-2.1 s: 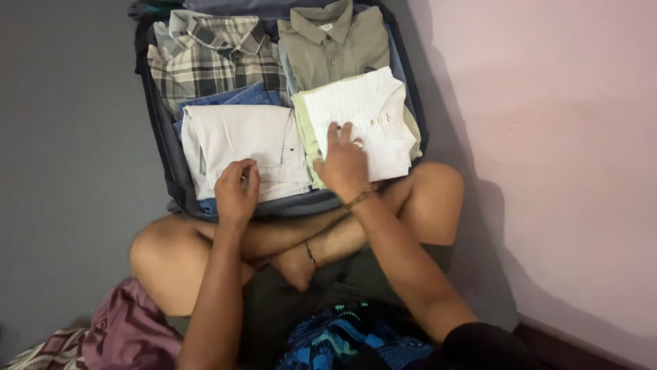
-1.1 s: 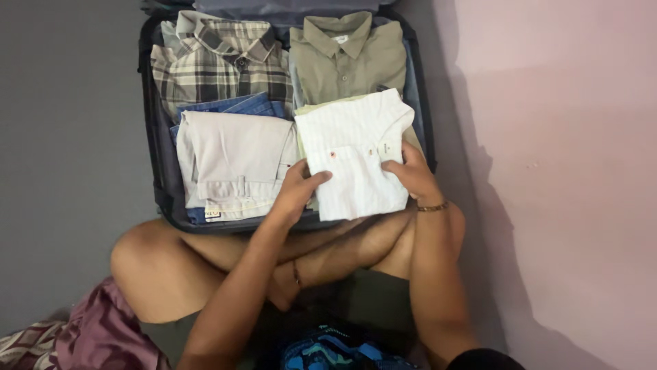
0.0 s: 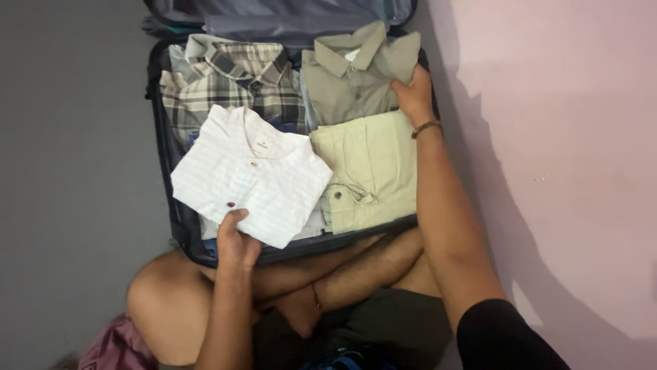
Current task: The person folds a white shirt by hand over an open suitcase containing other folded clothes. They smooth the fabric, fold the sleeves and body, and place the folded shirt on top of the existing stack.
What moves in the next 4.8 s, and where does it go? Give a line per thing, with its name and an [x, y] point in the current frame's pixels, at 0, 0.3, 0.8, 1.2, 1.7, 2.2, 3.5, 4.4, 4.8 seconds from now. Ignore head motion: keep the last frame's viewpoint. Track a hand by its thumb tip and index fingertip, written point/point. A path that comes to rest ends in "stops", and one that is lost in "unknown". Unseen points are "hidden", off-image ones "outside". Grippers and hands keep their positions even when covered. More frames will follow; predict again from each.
white button shirt: [251, 177] [252, 176] [254, 175] [262, 168] [369, 61] [370, 59] [371, 75] stops
light grey folded trousers: [308, 226] [308, 226] [308, 226] [308, 226] [308, 226] [308, 226] [308, 226] [239, 188] [410, 165]
olive collared shirt: [359, 77] [360, 76] [319, 73] stops
pale green folded trousers: [370, 172] [370, 172] [370, 172] [383, 178] [346, 175] stops
plaid shirt: [234, 80] [234, 80] [234, 80] [234, 80] [234, 80] [234, 80] [228, 66] [236, 84] [236, 84]
left hand: [246, 214]/[244, 190] [245, 213]/[246, 190] [249, 213]/[248, 189] [263, 204]/[260, 179] [373, 123]/[363, 93] [375, 96]/[361, 79] [246, 114]/[201, 71] [232, 180]/[209, 148] [224, 133]/[195, 112]
right hand: [392, 82]/[398, 65] [389, 84]/[402, 73] [401, 105]/[412, 108] [402, 164]/[417, 161] [418, 73]/[429, 42] [412, 36]/[428, 8] [257, 90]/[267, 42] [271, 184]/[267, 162] [431, 158]/[434, 142]

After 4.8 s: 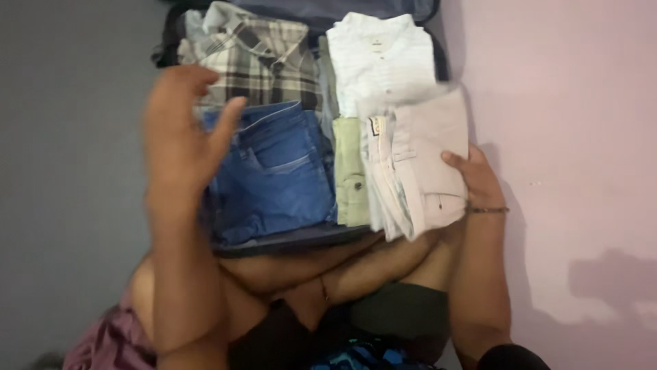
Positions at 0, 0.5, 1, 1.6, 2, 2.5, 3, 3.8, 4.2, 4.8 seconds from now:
light grey folded trousers: [416, 162] [420, 177] [420, 177] [420, 177] [420, 177] [420, 177] [420, 177] [420, 177] [420, 177] [414, 174]
blue folded jeans: [269, 173] [269, 179] [271, 179] [311, 203] [294, 183] [273, 190] [248, 191] [265, 176] [269, 180] [269, 180]
left hand: [244, 113]/[217, 89] [266, 164]/[255, 124] [267, 169]/[259, 133] [288, 204]/[298, 186] [264, 183]/[281, 170] [265, 233]/[276, 210] [203, 207]/[180, 190] [221, 167]/[191, 156] [247, 169]/[217, 140] [278, 174]/[248, 147]
right hand: [437, 156]/[438, 142] [294, 193]/[330, 150] [293, 183]/[320, 154] [325, 218]/[329, 194] [336, 191]/[340, 163] [312, 205]/[300, 181] [296, 133]/[282, 114] [284, 228]/[295, 210] [400, 171]/[428, 149] [428, 170]/[431, 141]

